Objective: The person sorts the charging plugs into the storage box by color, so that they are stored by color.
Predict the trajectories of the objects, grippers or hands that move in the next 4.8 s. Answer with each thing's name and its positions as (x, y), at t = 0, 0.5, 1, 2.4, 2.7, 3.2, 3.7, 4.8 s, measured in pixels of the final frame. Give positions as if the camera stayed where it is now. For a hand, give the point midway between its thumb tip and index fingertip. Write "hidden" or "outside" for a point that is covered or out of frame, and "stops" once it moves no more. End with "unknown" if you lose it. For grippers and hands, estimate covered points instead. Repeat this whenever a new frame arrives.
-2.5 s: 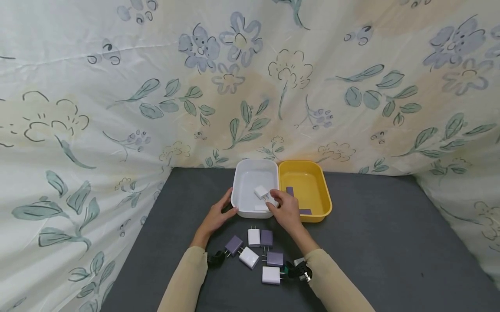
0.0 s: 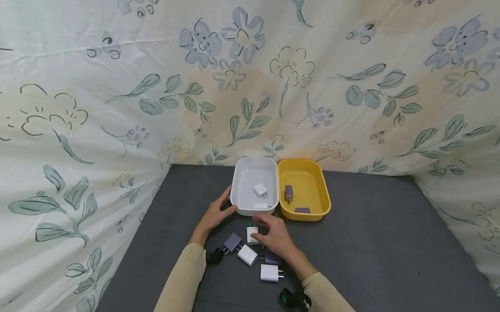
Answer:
white charging plug: (252, 235) (252, 235) (252, 234) (250, 232) (248, 229) (247, 224) (247, 215) (250, 197)
right hand: (254, 228) (252, 232) (252, 233) (249, 231) (248, 227) (247, 224) (248, 214) (250, 197)

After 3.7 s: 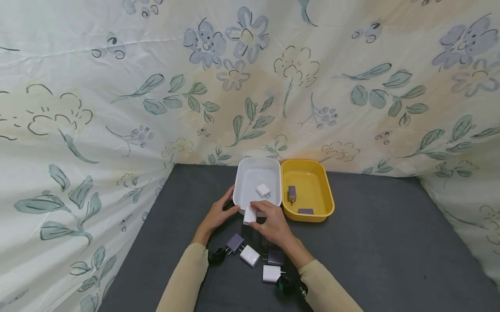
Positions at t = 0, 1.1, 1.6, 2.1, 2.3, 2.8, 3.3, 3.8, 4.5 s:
white charging plug: (250, 215) (253, 197) stops
right hand: (251, 215) (253, 197) (252, 197) (250, 197) (251, 197) (255, 198) (258, 204) (259, 210) (266, 221)

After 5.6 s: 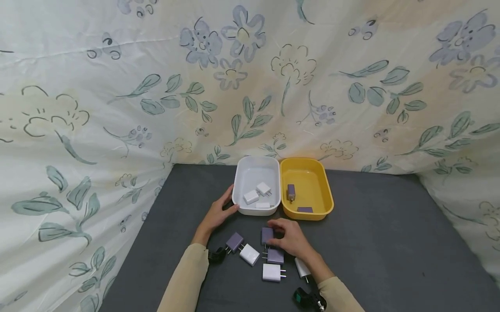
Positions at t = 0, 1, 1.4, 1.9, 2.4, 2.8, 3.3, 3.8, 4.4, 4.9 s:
purple charging plug: (267, 235) (267, 235) (268, 231) (272, 226) (275, 221) (281, 212) (290, 203) (298, 197) (306, 193) (306, 190)
right hand: (269, 235) (268, 235) (271, 231) (275, 227) (279, 221) (285, 213) (293, 203) (302, 196) (309, 192) (311, 188)

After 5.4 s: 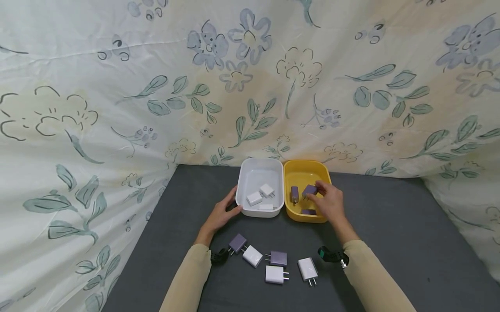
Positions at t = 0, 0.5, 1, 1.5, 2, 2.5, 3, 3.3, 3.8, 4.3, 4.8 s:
purple charging plug: (310, 192) (317, 204) stops
right hand: (313, 189) (317, 189) (317, 194) (313, 199) (306, 204) (298, 212) (295, 216) (290, 224) (285, 231) (283, 238) (281, 246)

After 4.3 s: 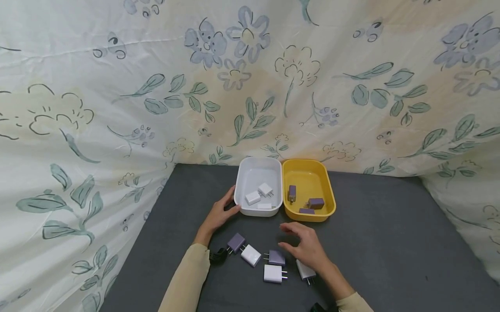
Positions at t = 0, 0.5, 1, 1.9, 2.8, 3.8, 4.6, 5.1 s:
purple charging plug: (277, 257) (277, 257) (277, 257) (277, 257) (277, 254) (280, 240) (288, 222) (293, 211)
right hand: (282, 237) (279, 245) (278, 253) (280, 257) (281, 256) (285, 242) (294, 225) (299, 214)

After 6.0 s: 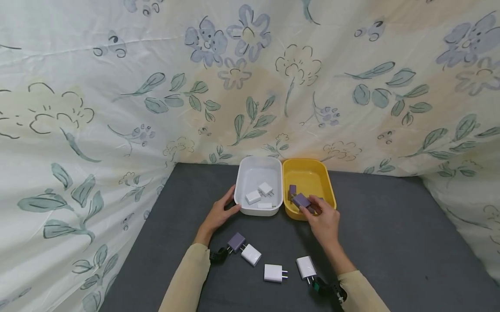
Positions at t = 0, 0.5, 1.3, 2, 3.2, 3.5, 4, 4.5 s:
purple charging plug: (302, 201) (304, 196) (306, 189) (307, 186) (304, 194) stops
right hand: (306, 203) (309, 197) (312, 190) (313, 185) (314, 184) (311, 185) (301, 191) (292, 197)

